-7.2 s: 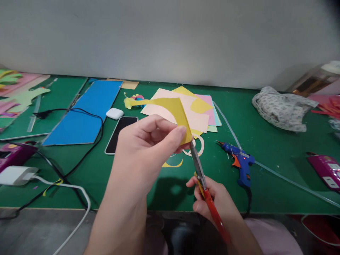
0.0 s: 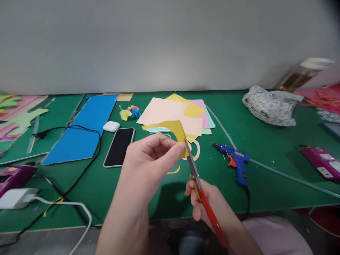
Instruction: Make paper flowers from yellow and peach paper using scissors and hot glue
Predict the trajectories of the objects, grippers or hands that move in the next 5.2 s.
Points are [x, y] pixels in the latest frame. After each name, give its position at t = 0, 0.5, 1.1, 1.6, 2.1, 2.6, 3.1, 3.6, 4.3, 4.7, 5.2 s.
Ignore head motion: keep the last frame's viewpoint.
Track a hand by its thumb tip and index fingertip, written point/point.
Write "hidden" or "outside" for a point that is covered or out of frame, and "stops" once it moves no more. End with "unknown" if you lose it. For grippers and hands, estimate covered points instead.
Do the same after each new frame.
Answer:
yellow paper piece with curved cutout: [176, 130] [174, 132] [178, 134] [178, 134] [178, 134] [178, 133] [180, 135] stops
left hand: [185, 145]/[180, 153] [177, 138]/[176, 142] [180, 143]/[175, 150] [181, 142]/[179, 150] [180, 142]/[179, 151] [181, 142]/[181, 151] [182, 145]/[180, 154] [185, 146]/[183, 155] [185, 146]/[183, 155] [181, 139]/[179, 143] [183, 142]/[180, 145]

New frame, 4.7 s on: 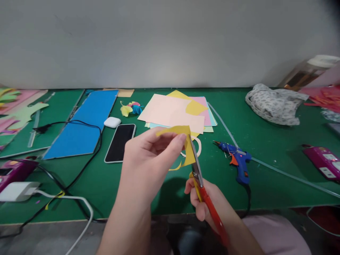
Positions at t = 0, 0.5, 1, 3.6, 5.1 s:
red and yellow handled scissors: [200, 182] [200, 183] [200, 183] hidden [271, 156]
yellow paper piece with curved cutout: [184, 131] [185, 133] [186, 132] [188, 135] [207, 155]
left hand: [184, 135]/[182, 139] [186, 138]/[182, 142] [185, 137]/[183, 141] [189, 140]/[186, 145] [219, 160]/[213, 169]

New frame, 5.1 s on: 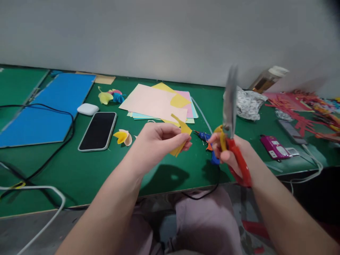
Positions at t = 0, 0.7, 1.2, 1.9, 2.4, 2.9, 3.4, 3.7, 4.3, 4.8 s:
red and yellow handled scissors: [229, 133] [229, 164] [230, 164] [229, 166] [229, 167] [229, 168] [229, 169] [229, 169] [217, 123] [189, 98]
yellow paper piece with curved cutout: [182, 132] [175, 130] [178, 132] [179, 134] [179, 134] [179, 135] [179, 135] [179, 134] [182, 139] [156, 131]
left hand: [191, 136]/[187, 144] [183, 140]/[178, 147] [186, 143]/[182, 150] [187, 144]/[183, 151] [185, 145]/[183, 152] [184, 146]/[184, 152] [184, 145]/[184, 152] [185, 145]/[183, 152] [186, 148]/[185, 155] [157, 147]/[157, 152]
right hand: [214, 150]/[211, 144] [229, 180]/[230, 173] [231, 183]/[226, 174] [237, 184]/[221, 174] [234, 184]/[224, 177] [234, 185]/[226, 179] [234, 185]/[225, 180] [230, 186]/[226, 181] [188, 142]/[196, 133] [167, 121]/[176, 114]

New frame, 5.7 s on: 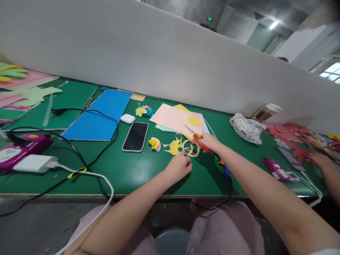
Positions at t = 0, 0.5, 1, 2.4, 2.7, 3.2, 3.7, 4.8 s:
red and yellow handled scissors: [195, 135] [191, 126] [194, 129] stops
curved peach and yellow paper scraps: [190, 149] [190, 149] [190, 148] [198, 146] [187, 145] [191, 152] [201, 164] [199, 170]
thin yellow paper strip: [179, 156] [173, 151] hidden hidden hidden hidden hidden [173, 152]
left hand: [192, 166]/[192, 169] [177, 149]/[177, 152] [173, 146]/[171, 151] [182, 154]/[180, 157] [182, 153]/[177, 157] [177, 143]/[174, 147] [179, 146]/[179, 144] [195, 152]/[202, 157]
right hand: [191, 140]/[197, 143] [192, 129]/[195, 127] [167, 153]/[171, 140] [185, 146]/[184, 143] [180, 149]/[177, 144] [186, 160]/[179, 157] [208, 151]/[208, 158] [211, 147]/[207, 161]

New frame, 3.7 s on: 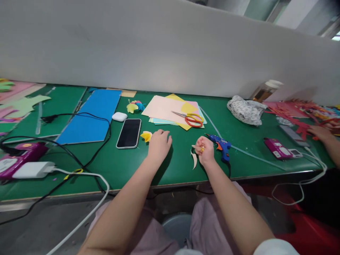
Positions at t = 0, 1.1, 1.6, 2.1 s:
left hand: [172, 137]/[173, 135] [187, 141]/[195, 145] [182, 142]/[194, 144] [184, 141]/[189, 141]
right hand: [201, 138]/[202, 146] [201, 134]/[199, 148] [183, 157]/[180, 166] [179, 147]/[176, 136]

